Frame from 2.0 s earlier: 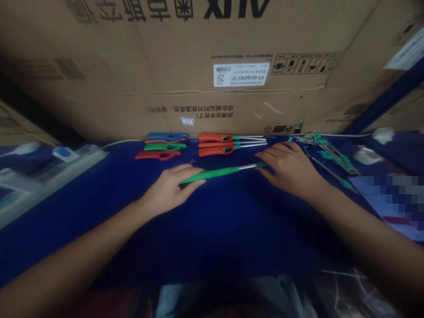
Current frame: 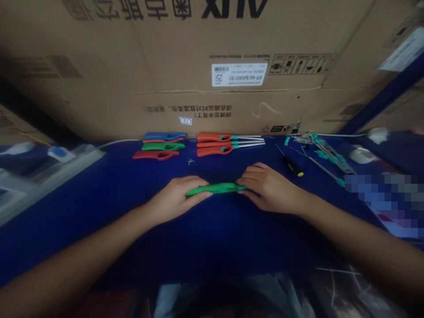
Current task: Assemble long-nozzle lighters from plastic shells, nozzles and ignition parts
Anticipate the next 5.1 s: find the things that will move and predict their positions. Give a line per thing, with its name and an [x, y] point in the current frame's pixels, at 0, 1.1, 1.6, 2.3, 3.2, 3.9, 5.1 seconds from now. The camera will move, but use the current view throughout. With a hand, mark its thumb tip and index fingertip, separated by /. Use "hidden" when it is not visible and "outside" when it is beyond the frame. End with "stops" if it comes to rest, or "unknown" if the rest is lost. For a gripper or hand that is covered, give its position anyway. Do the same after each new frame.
green long-nozzle lighter: [221, 188] [224, 191] [224, 193] [222, 197] [233, 201] stops
black and yellow screwdriver: [291, 165] hidden [262, 158] [218, 173] [243, 158] [242, 164] [244, 165]
small screw: hidden hidden hidden hidden [204, 172] [211, 186] [212, 198]
left hand: [209, 195]/[212, 191] [206, 198]/[211, 191] [204, 202]/[212, 195] [208, 207]/[216, 198] [215, 198]/[216, 187] [213, 190]/[214, 190] [215, 200]/[213, 202]
right hand: [240, 191]/[237, 188] [292, 166]/[287, 158] [258, 165]/[254, 153] [215, 176]/[208, 171] [242, 149]/[247, 159] [241, 151]/[241, 161] [242, 157]/[244, 160]

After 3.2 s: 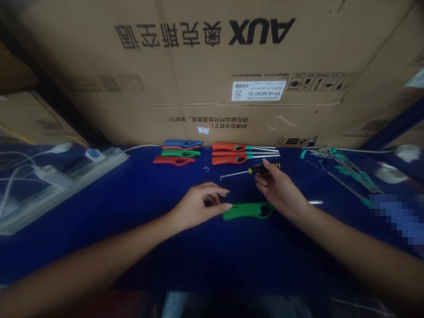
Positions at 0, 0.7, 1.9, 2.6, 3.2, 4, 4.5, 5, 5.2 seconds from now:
green long-nozzle lighter: [249, 210] [249, 210] [250, 209] [250, 209] [249, 210] [247, 211] [247, 213] [254, 219] [254, 221]
black and yellow screwdriver: [260, 169] [259, 174] [262, 175] [265, 179] [274, 187] [266, 197] [262, 196] [259, 194] [266, 195]
small screw: [221, 179] [227, 194] [229, 206] [230, 212] hidden hidden hidden hidden hidden
left hand: [231, 206]/[231, 195] [229, 198]/[229, 198] [231, 209]/[228, 210] [232, 216]/[230, 218] [234, 224]/[240, 200] [233, 222]/[241, 207] [235, 226]/[240, 210] [244, 240]/[250, 219] [243, 242]/[251, 220]
right hand: [260, 160]/[264, 170] [259, 162]/[257, 171] [260, 168]/[261, 171] [256, 180]/[265, 154] [256, 193]/[275, 172] [248, 204]/[261, 182] [243, 206]/[251, 178] [251, 207]/[246, 174] [252, 206]/[251, 179]

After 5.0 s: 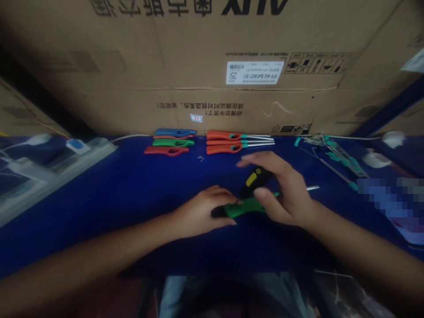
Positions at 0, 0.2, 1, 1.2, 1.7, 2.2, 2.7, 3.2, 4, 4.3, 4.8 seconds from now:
green long-nozzle lighter: [248, 206] [248, 207] [246, 210] [246, 209] [248, 207] [243, 211] [249, 208] [242, 211] [247, 208] stops
black and yellow screwdriver: [254, 180] [261, 181] [263, 192] [252, 181] [262, 181] [265, 194] [256, 182] [261, 193] [268, 190] [262, 192] [270, 189]
right hand: [245, 194]/[241, 160] [246, 193]/[246, 166] [255, 202]/[246, 175] [261, 189]/[239, 160] [251, 190]/[245, 164] [250, 202]/[248, 174] [268, 184]/[246, 156] [246, 205]/[244, 182] [249, 195]/[248, 181] [254, 199]/[246, 183] [254, 191]/[249, 170]

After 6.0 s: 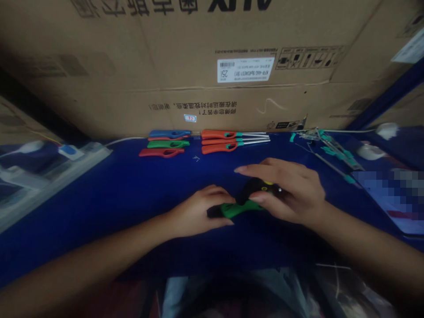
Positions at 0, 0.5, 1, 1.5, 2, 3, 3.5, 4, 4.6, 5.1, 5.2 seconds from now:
green long-nozzle lighter: [244, 207] [243, 206] [241, 209] [244, 206] [245, 206] [236, 209] [245, 206] stops
black and yellow screwdriver: [256, 188] [247, 182] [251, 190] [244, 187] [246, 184] [258, 197] [251, 189] [248, 183] [250, 184] [251, 183] [241, 183]
right hand: [247, 194]/[237, 171] [254, 193]/[232, 167] [243, 203]/[231, 181] [247, 192]/[229, 171] [243, 193]/[227, 173] [242, 210]/[233, 182] [262, 193]/[231, 160] [251, 185]/[234, 151] [244, 193]/[234, 173] [244, 192]/[231, 161] [247, 193]/[224, 164]

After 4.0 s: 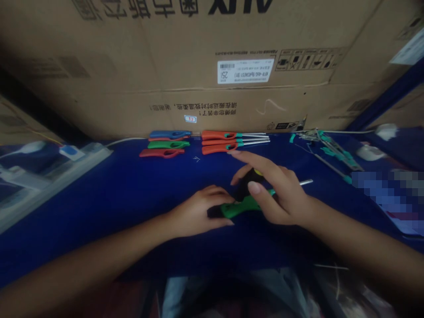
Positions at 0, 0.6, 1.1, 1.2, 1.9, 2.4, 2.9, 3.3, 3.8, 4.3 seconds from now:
black and yellow screwdriver: [248, 183] [250, 185] [251, 183] [241, 183] [250, 186] [246, 185] [240, 185] [243, 187] [239, 178] [241, 186]
right hand: [251, 185]/[234, 152] [244, 193]/[234, 173] [244, 192]/[231, 161] [246, 193]/[224, 164] [242, 193]/[228, 177] [247, 188]/[227, 165] [252, 186]/[224, 159] [235, 194]/[226, 175] [241, 187]/[223, 161] [244, 196]/[220, 167]

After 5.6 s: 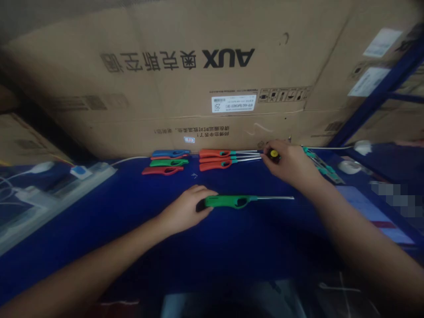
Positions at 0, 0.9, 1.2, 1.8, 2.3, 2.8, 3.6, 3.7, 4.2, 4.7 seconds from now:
green long-nozzle lighter: [231, 201] [221, 177] stops
black and yellow screwdriver: [272, 155] [269, 178] stops
left hand: [212, 208]/[220, 196] [206, 173]/[205, 165] [202, 168]/[201, 161] [204, 172]/[204, 167] [199, 166]/[201, 158] [202, 169]/[206, 163] [211, 183]/[212, 169] [211, 183]/[212, 168] [212, 190]/[214, 167] [212, 192]/[215, 169]
right hand: [263, 154]/[263, 155] [234, 165]/[232, 162] [237, 166]/[236, 164] [237, 164]/[234, 159] [243, 161]/[244, 162] [243, 157]/[241, 156] [245, 156]/[245, 155] [244, 156]/[244, 158] [246, 158]/[244, 158] [245, 150]/[244, 149]

